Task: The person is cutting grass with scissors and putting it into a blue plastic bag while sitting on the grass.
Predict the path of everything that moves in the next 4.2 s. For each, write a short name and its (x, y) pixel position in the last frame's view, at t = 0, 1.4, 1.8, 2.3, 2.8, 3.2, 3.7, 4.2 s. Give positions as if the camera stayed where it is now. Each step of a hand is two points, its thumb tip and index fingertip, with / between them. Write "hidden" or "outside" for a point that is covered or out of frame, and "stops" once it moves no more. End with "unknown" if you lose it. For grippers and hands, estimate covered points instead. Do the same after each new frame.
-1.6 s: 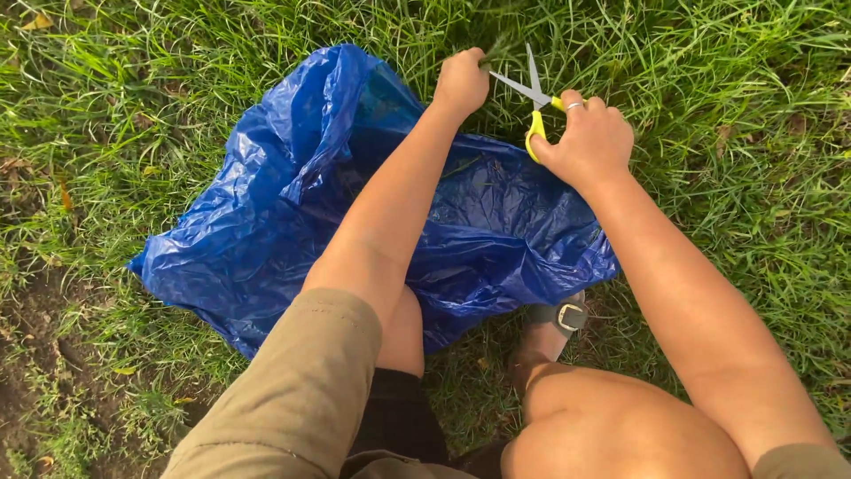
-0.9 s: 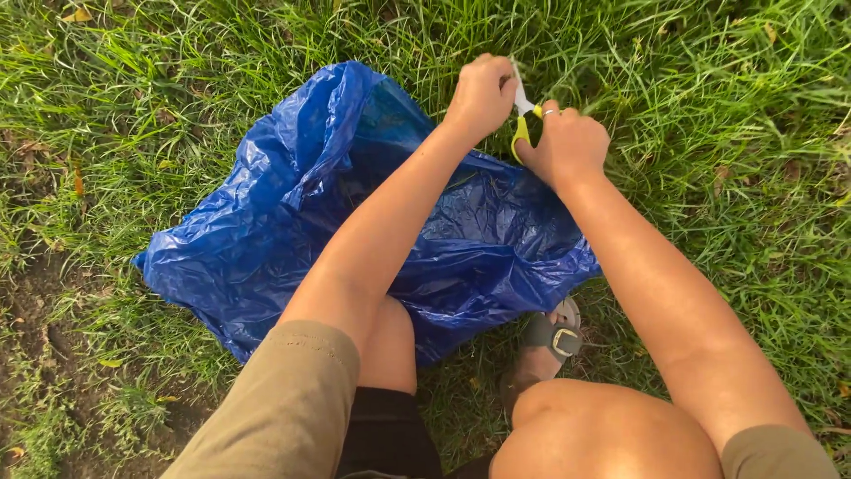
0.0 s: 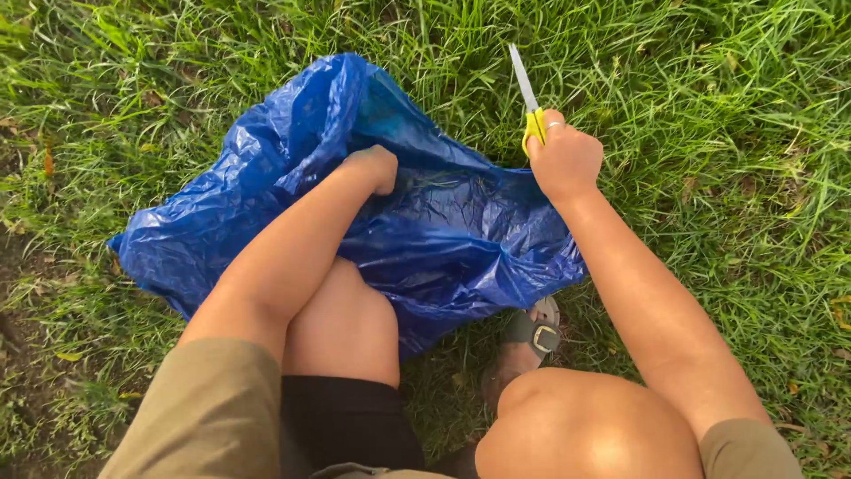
yellow-handled scissors: (533, 110) (583, 150) (563, 154) (560, 142) (545, 154) (547, 144) (542, 168) (546, 150)
bunch of grass blades: hidden (509, 98) (520, 87) (565, 112) (554, 135) (531, 123) (496, 109) (542, 130)
left hand: (382, 187)/(381, 182) (509, 113)/(497, 110) (515, 95)/(508, 89) (557, 117)/(559, 115) (550, 122)/(556, 122) (531, 136)/(533, 128) (502, 104)/(502, 103) (544, 130)/(545, 126)
right hand: (532, 137)/(548, 118) (575, 180)/(597, 159) (548, 184)/(584, 163) (546, 171)/(585, 153) (531, 179)/(567, 159) (543, 170)/(562, 163) (535, 194)/(561, 173) (541, 178)/(562, 164)

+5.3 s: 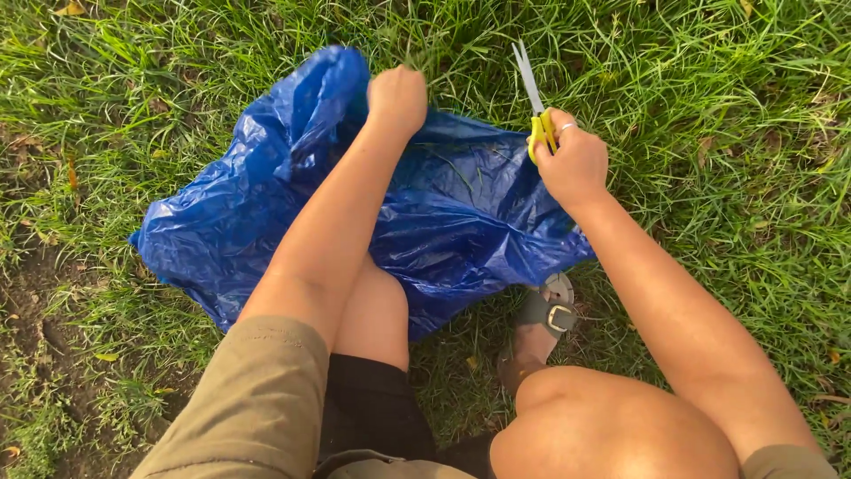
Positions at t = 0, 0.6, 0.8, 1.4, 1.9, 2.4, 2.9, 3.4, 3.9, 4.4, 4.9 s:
yellow-handled scissors: (539, 114) (484, 147) (497, 144) (496, 133) (468, 126) (455, 120) (438, 124) (489, 128) (564, 121) (620, 159) (614, 172)
bunch of grass blades: hidden hidden hidden (419, 72) (426, 79) (444, 74) (443, 67) hidden hidden hidden hidden
left hand: (413, 96)/(412, 97) (433, 129)/(410, 117) (443, 103)/(399, 40) (419, 58)/(411, 71) (425, 80)/(415, 84) (449, 64)/(442, 70) (440, 62)/(435, 67) (392, 166)/(386, 165) (470, 134)/(449, 131) (582, 117)/(582, 47) (592, 82)/(576, 85)
right hand: (535, 140)/(549, 112) (486, 168)/(492, 147) (492, 171)/(513, 154) (493, 160)/(513, 141) (466, 152)/(488, 127) (460, 142)/(475, 123) (435, 139)/(451, 128) (490, 152)/(500, 146) (565, 146)/(584, 136) (607, 189)/(628, 177) (600, 196)/(626, 183)

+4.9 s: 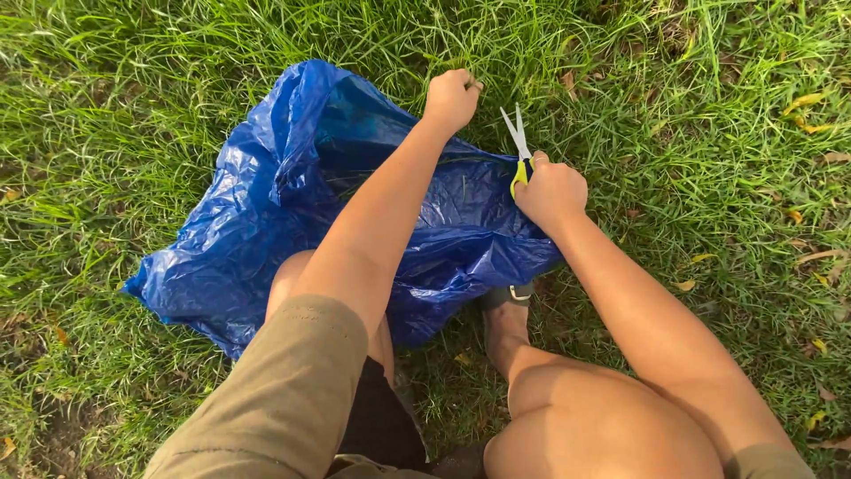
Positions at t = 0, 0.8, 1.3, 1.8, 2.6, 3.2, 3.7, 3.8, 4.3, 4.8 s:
yellow-handled scissors: (524, 156) (518, 118) (513, 119) (509, 132) (568, 135) (542, 113) (533, 103) (530, 102) (523, 95) (489, 119)
bunch of grass blades: (472, 80) (513, 82) (431, 112) hidden hidden hidden hidden hidden hidden hidden
bunch of grass blades: hidden hidden hidden hidden (558, 63) (554, 83) (527, 97) (508, 108) hidden hidden
left hand: (480, 84)/(469, 91) (521, 75)/(517, 73) (442, 102)/(439, 110) (416, 183)/(406, 173) (554, 70)/(555, 64) (552, 76)/(547, 78) (524, 85)/(527, 84) (510, 97)/(515, 98) (355, 155)/(350, 148) (442, 51)/(430, 42)
right hand: (519, 181)/(539, 162) (510, 139)/(534, 128) (505, 144)/(530, 129) (497, 158)/(529, 141) (552, 162)/(594, 150) (529, 127)/(562, 120) (524, 137)/(558, 117) (520, 136)/(554, 115) (513, 124)/(543, 102) (484, 150)/(511, 126)

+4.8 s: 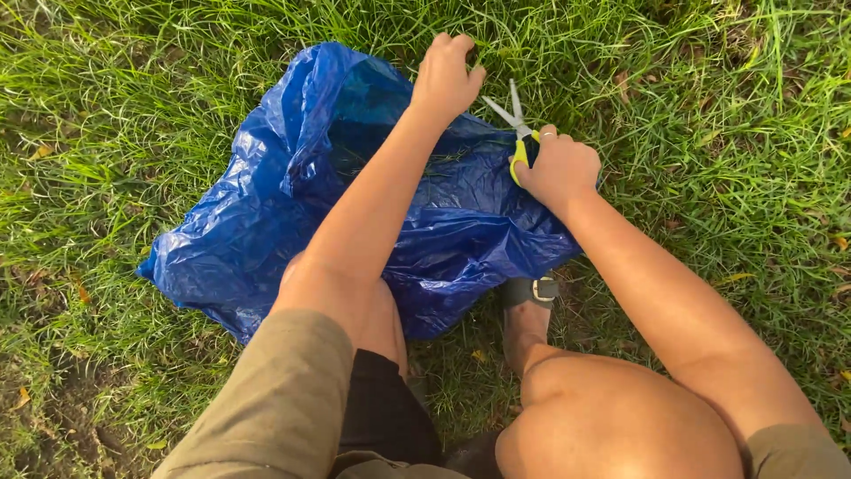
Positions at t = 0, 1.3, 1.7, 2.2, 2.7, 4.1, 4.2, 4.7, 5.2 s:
yellow-handled scissors: (523, 132) (516, 118) (518, 120) (527, 109) (568, 103) (517, 84) (505, 99) (487, 27) (388, 13)
blue plastic bag: (359, 197) (359, 197) (359, 197) (359, 197) (359, 197) (359, 197) (360, 190) (378, 183) (364, 174)
bunch of grass blades: (476, 56) (500, 113) (366, 168) hidden hidden hidden hidden hidden hidden
left hand: (479, 59)/(468, 49) (496, 114)/(499, 106) (328, 192)/(325, 187) (434, 115)/(436, 112) (533, 45)/outside (355, 185)/(347, 177) (376, 184)/(363, 163) (255, 152)/(224, 127) (196, 83)/(209, 93)
right hand: (515, 163)/(545, 140) (506, 148)/(537, 140) (507, 142)/(535, 132) (510, 136)/(545, 125) (548, 128)/(587, 120) (507, 118)/(528, 80) (505, 123)/(520, 76) (501, 58)/(498, 21) (398, 65)/outside

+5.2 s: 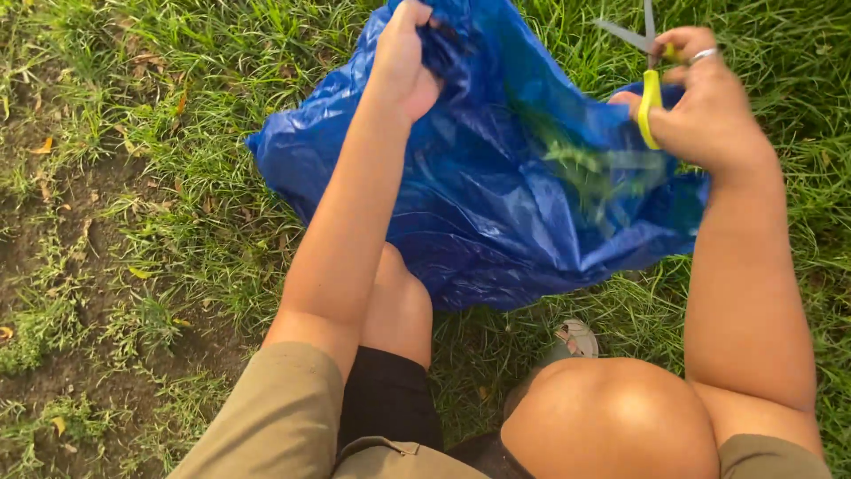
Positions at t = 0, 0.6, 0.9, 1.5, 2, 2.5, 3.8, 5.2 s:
yellow-handled scissors: (653, 56) (616, 124) (659, 117) (690, 97) (788, 90) (615, 104) (525, 220) (689, 67)
blue plastic bag: (479, 166) (447, 162) (456, 148) (552, 203) (519, 144) (494, 183) (511, 192) (559, 225)
left hand: (432, 8)/(436, 23) outside (376, 91)/(343, 61) (461, 83)/(473, 81) (400, 145)/(393, 136) (479, 131)/(474, 140) (460, 61)/(484, 62) (505, 212)/(499, 202)
right hand: (626, 103)/(666, 46) (598, 174)/(598, 145) (633, 155)/(646, 126) (668, 145)/(682, 79) (757, 122)/(818, 62) (568, 128)/(598, 95) (509, 240)/(526, 201) (655, 52)/(676, 25)

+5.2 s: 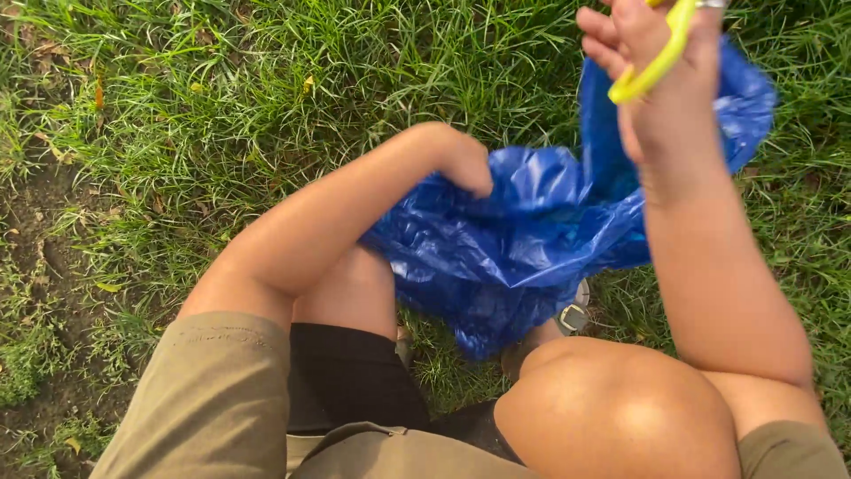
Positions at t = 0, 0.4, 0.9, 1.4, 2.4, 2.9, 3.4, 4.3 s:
yellow-handled scissors: (672, 29) (554, 159) (581, 148) (546, 151) (625, 103) (600, 106) (595, 79) (607, 50)
blue plastic bag: (539, 220) (526, 238) (538, 231) (538, 231) (555, 219) (564, 217) (565, 209) (558, 196)
bunch of grass blades: hidden hidden hidden (517, 81) (548, 214) (569, 210) hidden hidden
left hand: (478, 197)/(470, 185) (439, 143)/(438, 136) (523, 154)/(525, 62) (526, 80)/(515, 80) (530, 234)/(533, 241) (536, 213)/(535, 202) (597, 93)/(595, 73) (564, 95)/(527, 83)
right hand: (634, 14)/outside (528, 177)/(560, 155) (581, 172)/(592, 156) (531, 186)/(570, 159) (591, 114)/(622, 127) (572, 134)/(614, 104) (569, 116)/(615, 69) (572, 87)/(610, 58)

